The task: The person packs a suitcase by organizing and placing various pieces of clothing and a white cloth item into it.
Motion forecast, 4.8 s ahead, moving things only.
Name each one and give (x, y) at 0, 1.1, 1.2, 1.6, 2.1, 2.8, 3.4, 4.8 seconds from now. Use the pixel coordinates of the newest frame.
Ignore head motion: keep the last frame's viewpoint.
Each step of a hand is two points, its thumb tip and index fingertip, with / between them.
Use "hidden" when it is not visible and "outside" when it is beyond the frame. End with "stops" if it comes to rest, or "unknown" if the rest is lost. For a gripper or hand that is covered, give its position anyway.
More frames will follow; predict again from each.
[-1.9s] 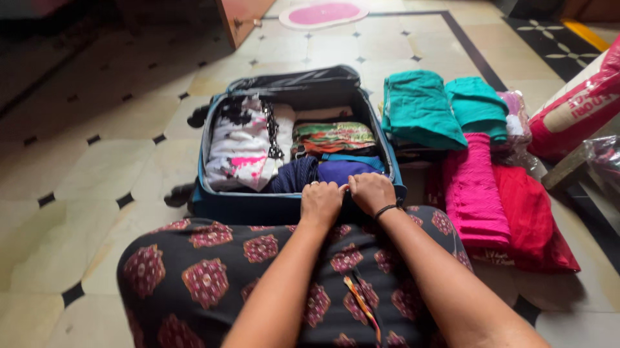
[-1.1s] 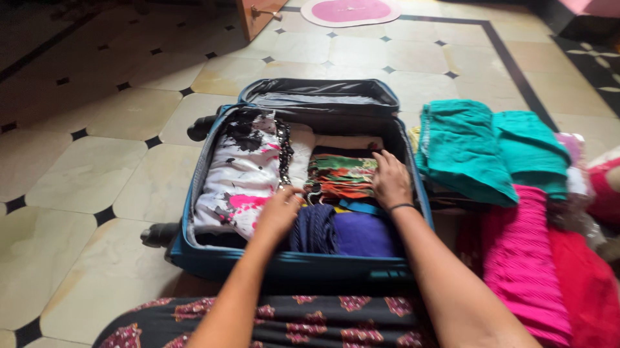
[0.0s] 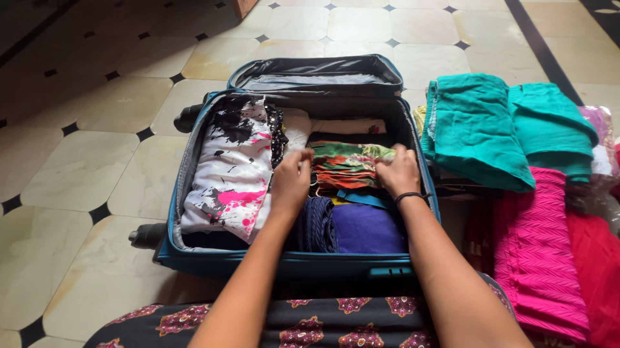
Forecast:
green and orange floral garment: (347, 165) (348, 166) (350, 164) (350, 166) (342, 132) (331, 194) (345, 179) (341, 202)
left hand: (308, 162)/(311, 155) (316, 152)/(326, 146) (319, 148)/(329, 143) (371, 187)/(371, 173) (377, 188)/(372, 176) (305, 165)/(338, 157) (361, 185)/(356, 163) (328, 180)/(336, 177)
right hand: (379, 163)/(397, 147) (369, 168)/(356, 145) (362, 168)/(358, 143) (380, 152)/(372, 153) (369, 125)/(367, 111) (346, 156)/(356, 111) (365, 183)/(363, 163) (380, 207)/(389, 191)

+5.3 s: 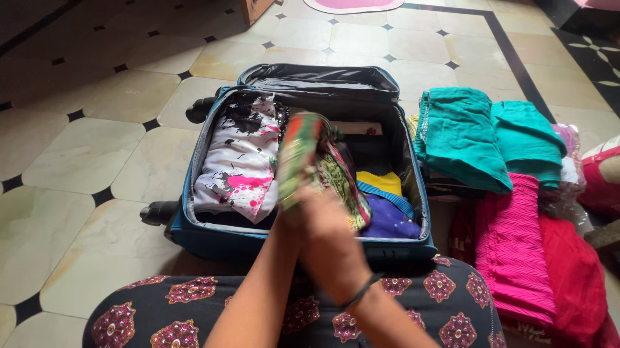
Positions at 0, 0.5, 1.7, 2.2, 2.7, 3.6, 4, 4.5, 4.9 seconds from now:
green and orange floral garment: (322, 172) (301, 181) (333, 178) (348, 183) (361, 170) (352, 200) (350, 190) (329, 170) (340, 161)
left hand: (285, 149)/(315, 141) (253, 164)/(289, 148) (313, 158)/(333, 155) (318, 154)/(339, 153) (332, 158)/(358, 169) (331, 164)/(349, 170) (318, 155)/(334, 158) (299, 155)/(312, 151) (304, 155)/(318, 144)
right hand: (305, 218)/(304, 192) (276, 239)/(266, 216) (347, 192)/(341, 172) (376, 176)/(354, 180) (349, 202)/(353, 164) (345, 164)/(347, 154) (316, 196)/(317, 174) (371, 201)/(391, 170) (357, 188)/(353, 176)

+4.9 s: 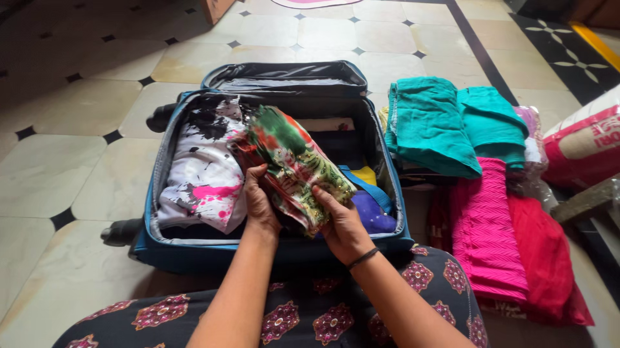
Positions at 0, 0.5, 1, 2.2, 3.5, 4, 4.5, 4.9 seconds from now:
green and orange floral garment: (295, 169) (332, 194) (397, 177) (443, 125) stops
white garment with black and pink splatter print: (205, 162) (205, 162) (205, 162) (205, 162) (205, 162) (220, 165) (215, 165) (216, 167)
left hand: (262, 165)/(278, 152) (261, 163)/(276, 160) (365, 119)/(364, 112) (293, 196)/(284, 183) (265, 188)/(248, 163) (193, 152)/(197, 134) (248, 187)/(235, 152) (252, 200)/(258, 181)
right hand: (319, 193)/(316, 181) (369, 205)/(364, 191) (436, 205)/(427, 196) (430, 138)/(449, 122) (292, 196)/(296, 182) (243, 154)/(246, 130) (244, 150)/(263, 130) (246, 139)/(245, 145)

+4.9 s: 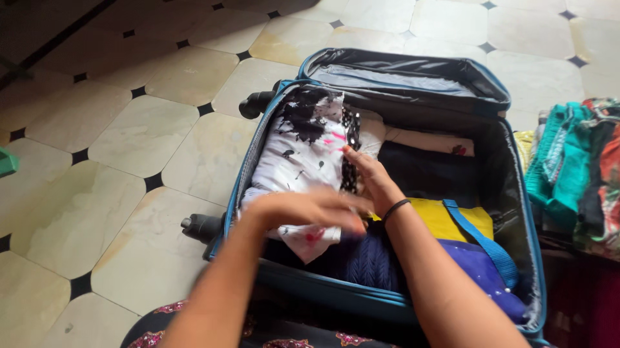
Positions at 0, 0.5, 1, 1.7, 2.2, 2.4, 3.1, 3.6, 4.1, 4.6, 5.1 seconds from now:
white garment with black and pink splatter print: (304, 172) (308, 173) (306, 173) (337, 167) (351, 159) (315, 184) (323, 178) (317, 176) (324, 174) stops
left hand: (348, 234)/(352, 203) (330, 183)/(317, 141) (300, 138)/(308, 133) (342, 163)/(347, 140) (299, 127)/(329, 125) (286, 131)/(301, 142) (297, 148)/(280, 149) (307, 151)/(274, 147) (321, 199)/(278, 146) (307, 227)/(286, 158) (309, 151)/(296, 168)
right hand: (347, 151)/(343, 156) (333, 156)/(328, 160) (329, 157)/(320, 165) (364, 144)/(355, 150) (354, 133)/(365, 127) (282, 168)/(287, 160) (318, 160)/(329, 128) (315, 253)/(299, 211) (334, 162)/(301, 143) (346, 116)/(350, 106) (355, 146)/(358, 139)

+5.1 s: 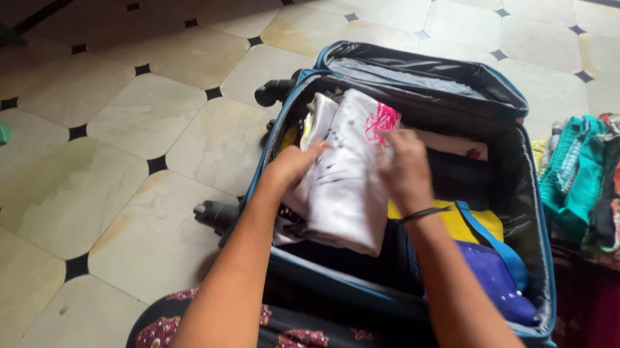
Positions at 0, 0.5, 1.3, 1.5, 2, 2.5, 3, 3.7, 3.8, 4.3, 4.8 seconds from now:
white garment with black and pink splatter print: (343, 172) (342, 172) (337, 172) (340, 175) (343, 171) (343, 165) (381, 184) (383, 183) (381, 183) (386, 185) (393, 188)
left hand: (327, 148)/(309, 164) (319, 156)/(322, 166) (326, 153)/(312, 162) (329, 156)/(311, 159) (334, 192)/(316, 150) (329, 168)/(320, 146) (407, 240)/(415, 199) (405, 221)/(403, 179) (408, 222)/(407, 178) (333, 163)/(326, 164) (362, 198)/(342, 164)
right hand: (377, 146)/(379, 138) (323, 171)/(342, 162) (359, 163)/(342, 147) (346, 164)/(344, 139) (332, 164)/(340, 131) (367, 193)/(357, 180) (421, 177)/(408, 177) (412, 174)/(394, 173) (411, 175)/(398, 173) (405, 177)/(390, 174) (396, 187)/(380, 187)

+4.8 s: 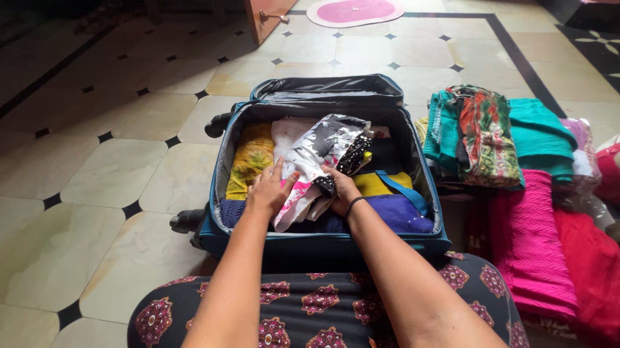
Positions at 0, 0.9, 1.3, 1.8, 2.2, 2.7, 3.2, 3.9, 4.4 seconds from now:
white garment with black and pink splatter print: (320, 166) (320, 166) (318, 163) (318, 162) (317, 163) (318, 170) (318, 169) (315, 169) (312, 194)
left hand: (297, 177)/(280, 158) (263, 168)/(259, 180) (264, 164)/(262, 174) (265, 166)/(263, 176) (265, 165)/(263, 175) (264, 168)/(263, 181) (264, 166)/(267, 179) (265, 160)/(275, 175) (276, 153)/(292, 158)
right hand: (322, 166)/(313, 170) (330, 163)/(318, 166) (328, 161)/(319, 164) (326, 158)/(318, 159) (327, 158)/(315, 161) (331, 162)/(320, 164) (334, 161)/(321, 164) (335, 159)/(325, 160) (339, 168)/(329, 174)

